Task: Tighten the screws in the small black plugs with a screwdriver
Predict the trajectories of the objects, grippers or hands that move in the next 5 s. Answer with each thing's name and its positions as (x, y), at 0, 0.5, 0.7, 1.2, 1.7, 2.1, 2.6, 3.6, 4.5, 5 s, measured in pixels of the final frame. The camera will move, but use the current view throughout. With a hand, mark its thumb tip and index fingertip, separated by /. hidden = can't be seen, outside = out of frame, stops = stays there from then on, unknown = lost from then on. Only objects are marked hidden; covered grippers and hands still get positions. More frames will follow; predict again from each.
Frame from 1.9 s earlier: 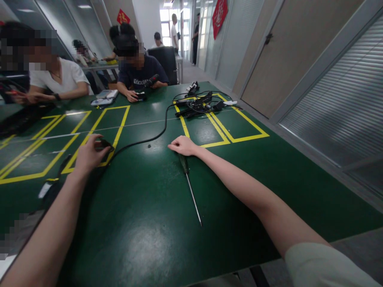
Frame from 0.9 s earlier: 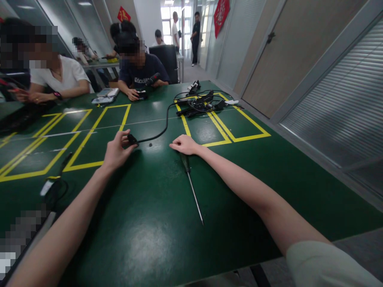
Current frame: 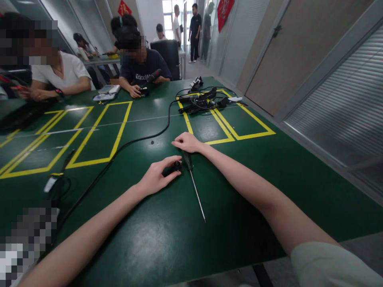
green-handled screwdriver: (190, 170) (191, 171) (195, 152) (195, 132) (189, 137) (189, 138) (187, 142) (186, 144) (182, 141) (181, 143)
left hand: (179, 173)/(182, 159) (180, 174)/(181, 159) (181, 174)/(182, 165) (185, 174)/(177, 169) (186, 174)/(177, 169) (186, 174)/(177, 169) (185, 174)/(176, 169) (186, 174)/(176, 169) (187, 174)/(179, 169) (187, 174)/(179, 170)
right hand: (170, 146)/(174, 145) (174, 155)/(179, 152) (179, 134)/(181, 137) (197, 80)/(195, 91) (187, 92)/(189, 99) (187, 93)/(188, 101) (184, 102)/(179, 105) (177, 107)/(171, 101) (187, 100)/(166, 97) (177, 113)/(160, 95)

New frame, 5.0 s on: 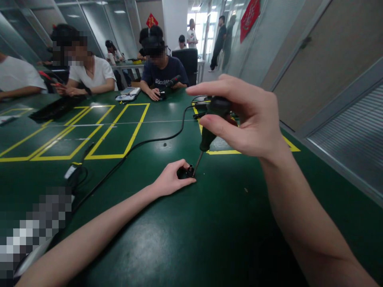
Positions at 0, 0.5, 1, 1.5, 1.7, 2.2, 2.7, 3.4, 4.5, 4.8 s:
right hand: (203, 120)/(186, 100) (213, 111)/(193, 104) (224, 108)/(188, 90) (211, 117)/(191, 100) (230, 101)/(193, 95) (217, 111)/(198, 96) (215, 114)/(197, 96) (228, 109)/(197, 92) (208, 117)/(202, 115) (215, 113)/(193, 110)

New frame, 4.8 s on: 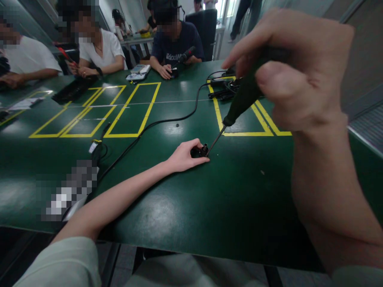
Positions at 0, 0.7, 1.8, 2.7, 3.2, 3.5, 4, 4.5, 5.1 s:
right hand: (247, 69)/(216, 73) (234, 80)/(226, 74) (235, 81)/(224, 76) (230, 77)/(227, 73) (243, 68)/(220, 77) (238, 72)/(225, 71) (253, 62)/(225, 69) (233, 70)/(228, 66) (231, 78)/(229, 72)

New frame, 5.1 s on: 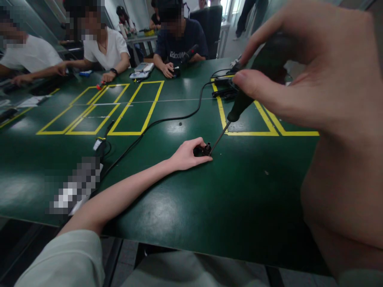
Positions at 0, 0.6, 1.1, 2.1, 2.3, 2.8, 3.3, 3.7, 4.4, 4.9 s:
right hand: (238, 74)/(235, 68) (241, 73)/(234, 71) (235, 69)/(239, 65) (245, 73)/(233, 69) (239, 72)/(237, 71) (249, 77)/(229, 70) (239, 88)/(225, 56) (239, 88)/(226, 67) (230, 85)/(222, 62) (232, 95)/(220, 70)

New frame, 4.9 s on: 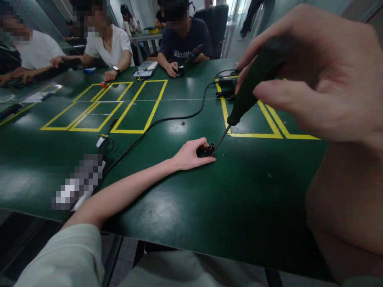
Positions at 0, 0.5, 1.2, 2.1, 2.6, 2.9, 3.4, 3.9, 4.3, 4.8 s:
green-handled screwdriver: (231, 124) (235, 125) (272, 121) (234, 122) (232, 123) (230, 124) (232, 126) (232, 125) (231, 124) (230, 129)
left hand: (216, 160)/(205, 153) (217, 159)/(206, 153) (212, 167)/(213, 144) (216, 165)/(208, 154) stops
right hand: (240, 96)/(229, 70) (245, 93)/(236, 75) (295, 39)/(307, 51) (251, 64)/(252, 60) (237, 73)/(243, 68) (225, 94)/(240, 61) (237, 85)/(238, 80) (231, 89)/(239, 80) (227, 93)/(247, 79) (234, 101)/(240, 80)

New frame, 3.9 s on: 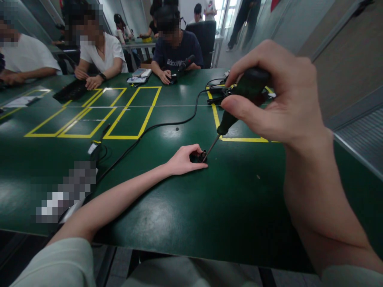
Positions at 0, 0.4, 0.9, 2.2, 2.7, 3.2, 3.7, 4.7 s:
right hand: (218, 103)/(225, 94) (215, 105)/(232, 93) (221, 112)/(225, 95) (229, 98)/(230, 93) (221, 99)/(223, 90) (222, 98)/(216, 80) (233, 84)/(225, 41) (243, 76)/(227, 60)

